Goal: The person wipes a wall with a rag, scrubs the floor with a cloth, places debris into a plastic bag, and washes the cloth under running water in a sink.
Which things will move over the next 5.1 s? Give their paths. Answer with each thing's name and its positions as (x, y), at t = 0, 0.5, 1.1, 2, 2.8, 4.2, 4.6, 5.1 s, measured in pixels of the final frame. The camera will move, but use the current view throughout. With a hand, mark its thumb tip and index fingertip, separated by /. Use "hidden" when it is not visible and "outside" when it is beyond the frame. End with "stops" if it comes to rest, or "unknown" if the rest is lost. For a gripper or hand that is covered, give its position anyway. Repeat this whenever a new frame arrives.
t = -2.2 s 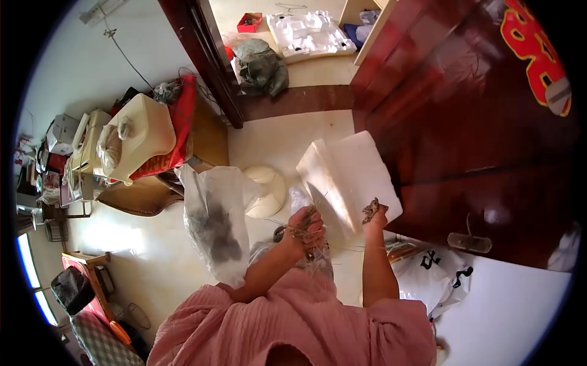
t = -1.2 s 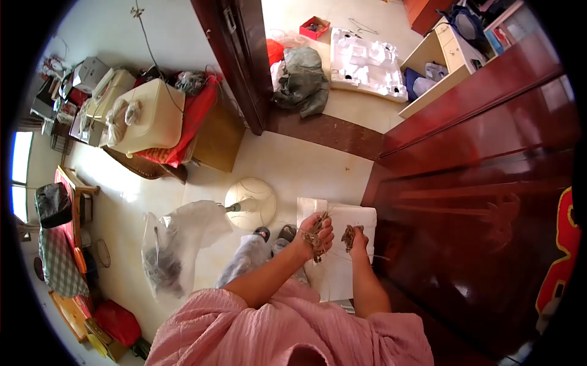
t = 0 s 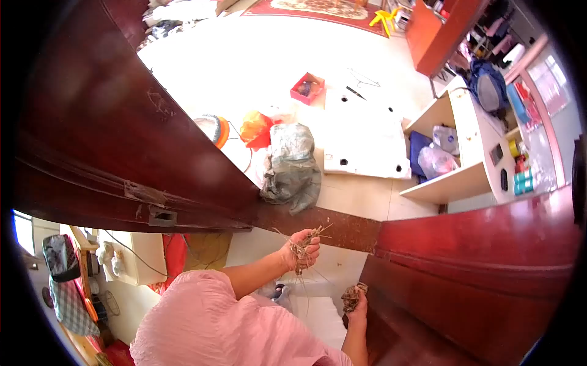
brown cleaning rag: (351, 297) (375, 247) (360, 139) (302, 73) (277, 99) (270, 99) stops
bunch of dried twigs and debris: (301, 250) (288, 197) (277, 151) (257, 87) (267, 103) (267, 109) stops
left hand: (313, 230)/(311, 241) (292, 175)/(293, 184) (274, 134)/(278, 138) (248, 83)/(253, 82) (263, 102)/(265, 101) (271, 97)/(268, 98) (266, 101)/(266, 103) (267, 101)/(268, 102)
right hand: (359, 289)/(354, 289) (376, 237)/(372, 239) (357, 130)/(354, 133) (298, 70)/(298, 73) (274, 96)/(274, 99) (273, 100)/(273, 100) (292, 113)/(292, 113) (282, 101)/(282, 99)

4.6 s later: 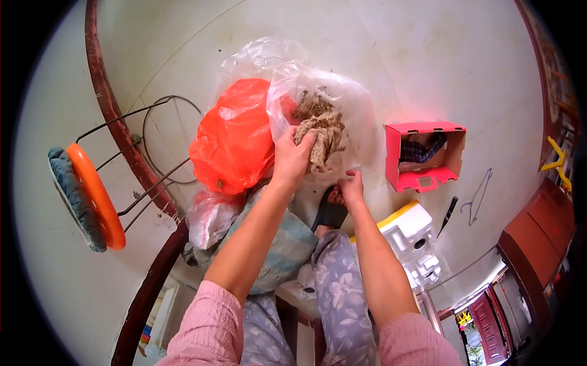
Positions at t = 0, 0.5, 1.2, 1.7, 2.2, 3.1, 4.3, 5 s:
brown cleaning rag: (321, 137) (319, 124) hidden hidden hidden hidden (497, 351) outside
right hand: (343, 179)/(346, 173) (347, 173)/(357, 155) unknown

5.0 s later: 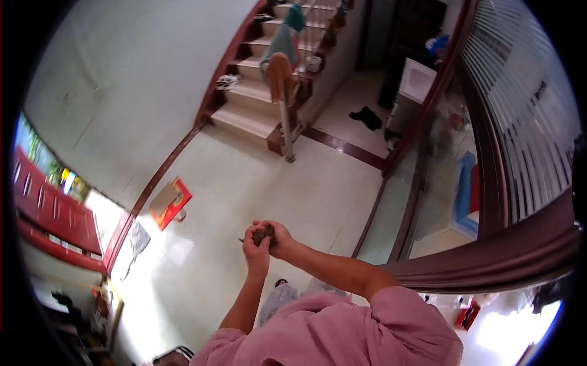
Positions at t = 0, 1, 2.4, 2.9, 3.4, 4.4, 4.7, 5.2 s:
brown cleaning rag: (262, 236) (350, 75) (425, 77) stops
chrome faucet lever: hidden (426, 52) (448, 85) stops
left hand: (268, 238)/(265, 230) (349, 68)/(348, 68) (427, 75)/(429, 77) (427, 82)/(428, 83) (422, 79)/(424, 79) stops
right hand: (266, 223)/(259, 225) (359, 76)/(354, 72) (445, 88)/(449, 89) (427, 78)/(427, 80) (426, 78)/(427, 78) (426, 83)/(427, 86) (425, 78)/(426, 78) (426, 85)/(424, 84)

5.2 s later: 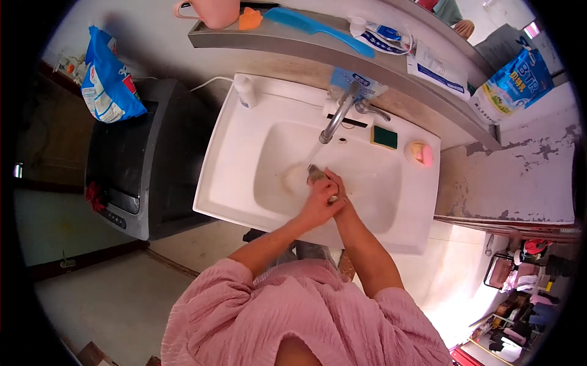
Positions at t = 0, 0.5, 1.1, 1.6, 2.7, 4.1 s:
brown cleaning rag: (319, 179) (300, 165) (299, 175) (294, 176) (307, 172) (306, 162)
left hand: (333, 194)/(331, 186) (279, 170)/(278, 166) (296, 160)/(296, 153) (289, 163)/(292, 164) (280, 164)/(279, 151) (277, 148)/(274, 153)
right hand: (326, 170)/(315, 172) (309, 178)/(309, 177) (308, 168)/(303, 166) (300, 173)/(300, 162) (310, 168)/(314, 163) (332, 162)/(334, 159)

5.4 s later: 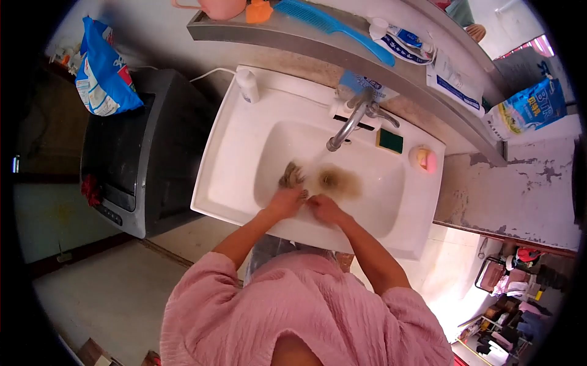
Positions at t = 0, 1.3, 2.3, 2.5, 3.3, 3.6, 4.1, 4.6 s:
brown cleaning rag: (293, 180) (319, 188) (330, 182) (318, 177) (316, 170) (321, 171) (303, 179) (308, 166)
left hand: (301, 196)/(299, 187) (312, 190)/(313, 187) (348, 201)/(348, 195) (312, 164)/(305, 164) (312, 172)/(309, 169) (326, 173)/(322, 168) (293, 155)/(288, 157) (310, 173)/(305, 169)
right hand: (314, 208)/(312, 203) (330, 177)/(323, 171) (324, 178)/(316, 171) (315, 174)/(308, 171) (328, 180)/(330, 174) (331, 174)/(329, 172) (325, 167)/(320, 166) (329, 186)/(330, 181)

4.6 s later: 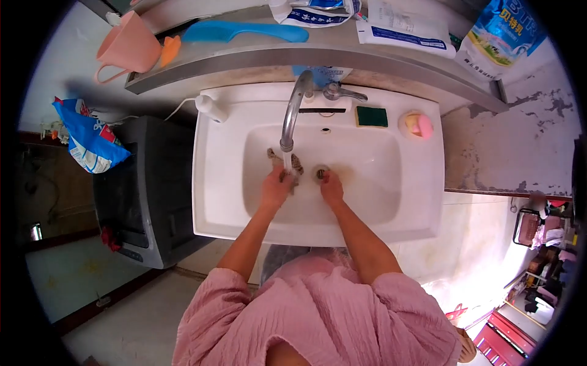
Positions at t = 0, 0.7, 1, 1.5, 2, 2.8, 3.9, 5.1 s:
brown cleaning rag: (287, 167) (287, 179) (293, 174) (303, 159) (350, 178) (288, 184) (287, 178) (301, 164)
left hand: (290, 174)/(286, 171) (276, 161)/(283, 162) (296, 173)/(291, 170) (250, 154)/(247, 152) (288, 181)/(286, 175) (279, 163)/(274, 165) (318, 189)/(311, 184) (280, 157)/(280, 159)
right hand: (323, 179)/(324, 174) (297, 159)/(289, 160) (293, 161)/(286, 166) (322, 142)/(315, 150) (343, 188)/(347, 190) (287, 163)/(284, 168) (306, 157)/(291, 161) (310, 164)/(314, 159)

